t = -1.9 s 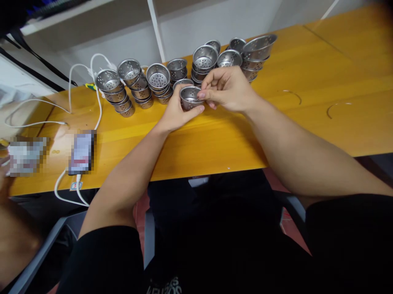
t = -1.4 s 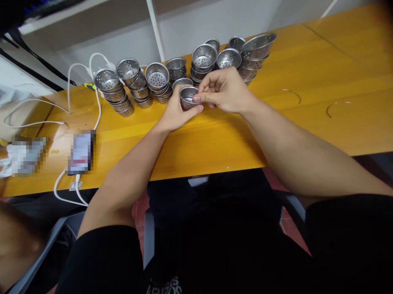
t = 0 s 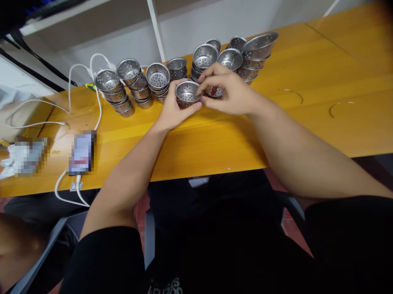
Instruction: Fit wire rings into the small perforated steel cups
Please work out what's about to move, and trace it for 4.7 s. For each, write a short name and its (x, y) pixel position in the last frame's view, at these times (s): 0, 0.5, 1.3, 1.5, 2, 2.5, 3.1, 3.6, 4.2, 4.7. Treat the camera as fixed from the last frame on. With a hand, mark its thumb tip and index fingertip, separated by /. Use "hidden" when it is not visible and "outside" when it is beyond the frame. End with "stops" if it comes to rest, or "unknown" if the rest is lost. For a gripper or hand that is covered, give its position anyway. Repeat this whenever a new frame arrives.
small perforated steel cup: (187, 94) (218, 77) stops
small perforated steel cup: (182, 84) (182, 84) (182, 84) (185, 89) (193, 96) (191, 97) (195, 95) (319, 36) (304, 64) (304, 64)
left hand: (198, 107)/(190, 77) (203, 108)/(198, 87) (203, 110)/(198, 88) (197, 103)/(191, 87) (203, 108)/(190, 85) (202, 110)/(192, 88) (198, 108)/(196, 92) (199, 113)/(188, 84) (201, 115)/(192, 85) (202, 117)/(193, 90)
right hand: (195, 105)/(194, 99) (225, 93)/(226, 84) (222, 96)/(218, 75) (222, 92)/(221, 73) (198, 91)/(210, 87) (193, 103)/(199, 97) (197, 119)/(203, 108) (302, 53)/(297, 55) (300, 61)/(305, 64) (335, 106)/(336, 100)

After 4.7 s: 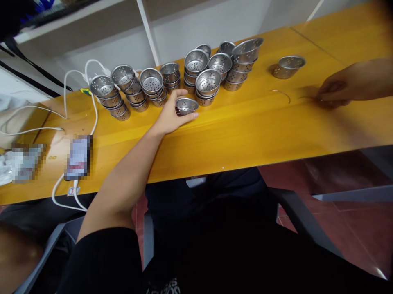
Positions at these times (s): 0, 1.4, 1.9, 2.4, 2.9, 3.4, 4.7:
small perforated steel cup: (186, 107) (183, 101) (184, 99) (182, 101) (182, 96) stops
thin curved wire ring: (321, 100) (300, 71) (191, 69) (193, 78) (197, 87) (194, 85) (193, 81)
left hand: (197, 118)/(187, 93) (193, 115)/(183, 87) (190, 113)/(182, 89) (191, 116)/(184, 90) (190, 110)/(181, 82) (191, 110)/(181, 84) (191, 112)/(179, 87)
right hand: (322, 105)/(322, 99) (286, 75)/(288, 68) (182, 75)/(189, 73) (185, 82)/(193, 81) (190, 76)/(191, 70) (188, 75)/(193, 81) (187, 79)/(191, 80)

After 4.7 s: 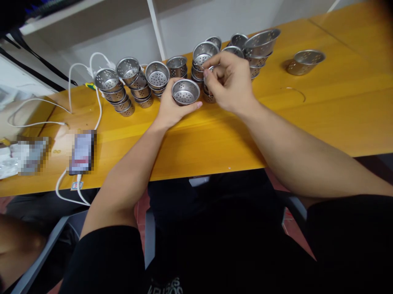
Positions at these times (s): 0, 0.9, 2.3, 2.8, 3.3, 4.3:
thin curved wire ring: (206, 71) (202, 72) (195, 89) (193, 94) stops
left hand: (197, 109)/(184, 82) (198, 107)/(187, 74) (192, 103)/(191, 87) (199, 111)/(194, 84) stops
right hand: (195, 73)/(199, 74) (191, 78)/(196, 79) (190, 93)/(195, 93) (192, 101)/(198, 94) (191, 104)/(198, 94) (184, 102)/(196, 90)

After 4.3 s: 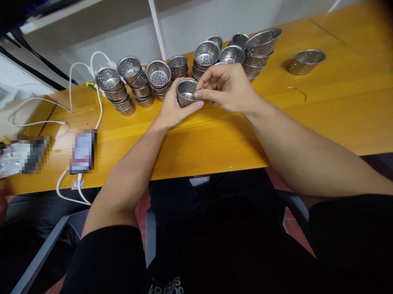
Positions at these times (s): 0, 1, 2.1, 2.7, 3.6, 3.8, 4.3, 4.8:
small perforated steel cup: (306, 62) (306, 62) hidden hidden (206, 100) (200, 104) stops
small perforated steel cup: (188, 93) (185, 91) (192, 101) (192, 97) hidden hidden (188, 86) (188, 86)
left hand: (198, 109)/(193, 81) (194, 107)/(188, 79) (195, 112)/(192, 86) (192, 101)/(191, 87) (213, 119)/(206, 85) (207, 118)/(201, 90) stops
right hand: (186, 101)/(198, 89) (190, 108)/(183, 100) unknown

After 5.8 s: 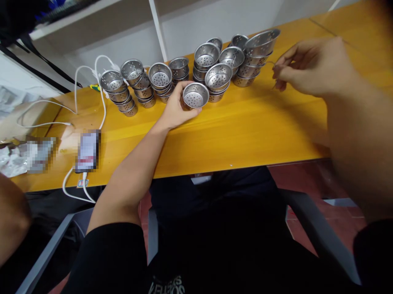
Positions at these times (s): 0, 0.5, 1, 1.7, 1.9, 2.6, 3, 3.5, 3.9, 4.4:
small perforated steel cup: (195, 96) (192, 96) (192, 95) (192, 95) (193, 95) (190, 94) (191, 94) (190, 95) (189, 93) (186, 91)
thin curved wire ring: (274, 67) (242, 40) (203, 81) (201, 87) (199, 90) (202, 95) (199, 95) (198, 95) (192, 92) (189, 88)
left hand: (196, 115)/(193, 85) (195, 114)/(193, 85) (200, 112)/(193, 82) (203, 112)/(195, 81) (201, 113)/(195, 82) (197, 109)/(196, 84) (199, 111)/(195, 82) (199, 111)/(194, 84) (196, 108)/(190, 81) (194, 106)/(186, 76)
right hand: (275, 79)/(277, 72) (229, 56)/(233, 51) (201, 91)/(202, 87) (188, 92)/(196, 87) (188, 91)/(196, 90) (200, 101)/(200, 92) (192, 103)/(202, 93) (193, 102)/(198, 93) (195, 95)/(192, 80) (192, 98)/(192, 91)

